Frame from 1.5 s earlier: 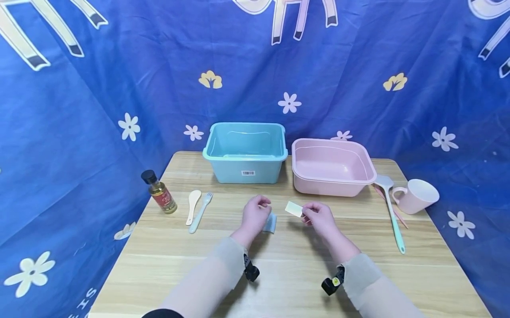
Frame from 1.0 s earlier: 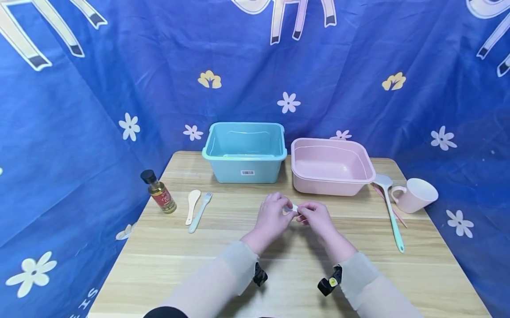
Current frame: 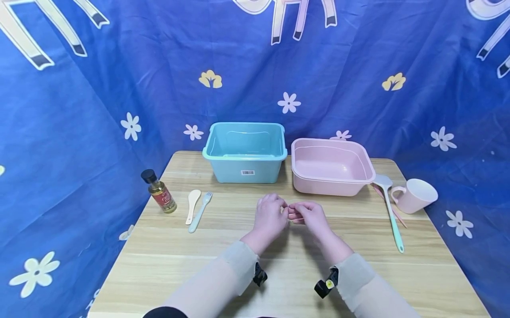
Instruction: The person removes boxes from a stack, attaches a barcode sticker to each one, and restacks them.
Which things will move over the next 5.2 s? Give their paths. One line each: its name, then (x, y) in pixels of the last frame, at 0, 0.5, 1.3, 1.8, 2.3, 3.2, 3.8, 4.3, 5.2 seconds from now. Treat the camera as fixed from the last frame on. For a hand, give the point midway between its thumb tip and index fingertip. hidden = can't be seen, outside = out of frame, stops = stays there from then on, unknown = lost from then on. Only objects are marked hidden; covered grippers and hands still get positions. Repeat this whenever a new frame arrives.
white barcode sticker: (293, 208) (295, 208) (313, 205) (327, 198) (331, 193) stops
left hand: (274, 209) (276, 206) (295, 202) (309, 197) (313, 192) (316, 189) (316, 188) (315, 187) (317, 192)
right hand: (280, 206) (288, 209) (307, 207) (320, 200) (324, 192) (324, 189) stops

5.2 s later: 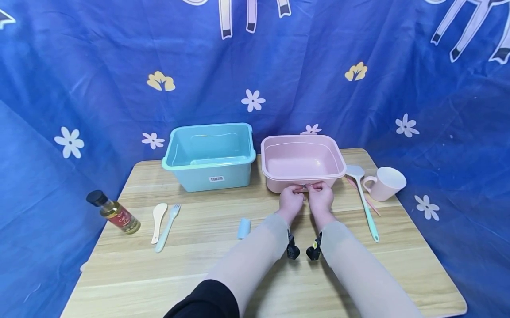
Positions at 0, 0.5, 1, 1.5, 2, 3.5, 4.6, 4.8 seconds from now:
pink plastic tub: (303, 163) (303, 163) (303, 163) (303, 163) (303, 163) (302, 162) (323, 130) (309, 118)
white barcode sticker: (305, 188) (305, 188) (306, 188) (306, 188) hidden (304, 184) (327, 155) (313, 142)
left hand: (290, 192) (289, 192) (289, 192) (291, 192) (293, 190) (253, 172) (260, 142) (243, 126)
right hand: (296, 187) (297, 187) (301, 188) (298, 189) (294, 187) (333, 167) (362, 125) (350, 113)

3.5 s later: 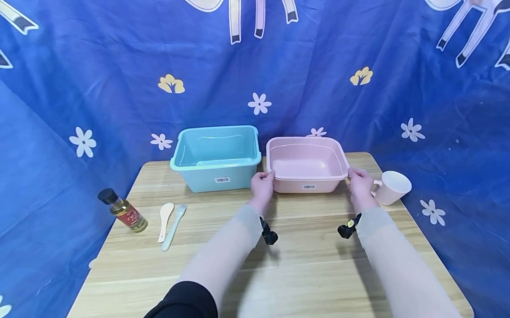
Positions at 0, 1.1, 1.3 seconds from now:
pink plastic tub: (307, 164) (328, 133) (315, 121)
white barcode sticker: (309, 186) (332, 158) (318, 145)
left hand: (258, 173) (267, 144) (250, 128)
right hand: (338, 169) (367, 128) (356, 116)

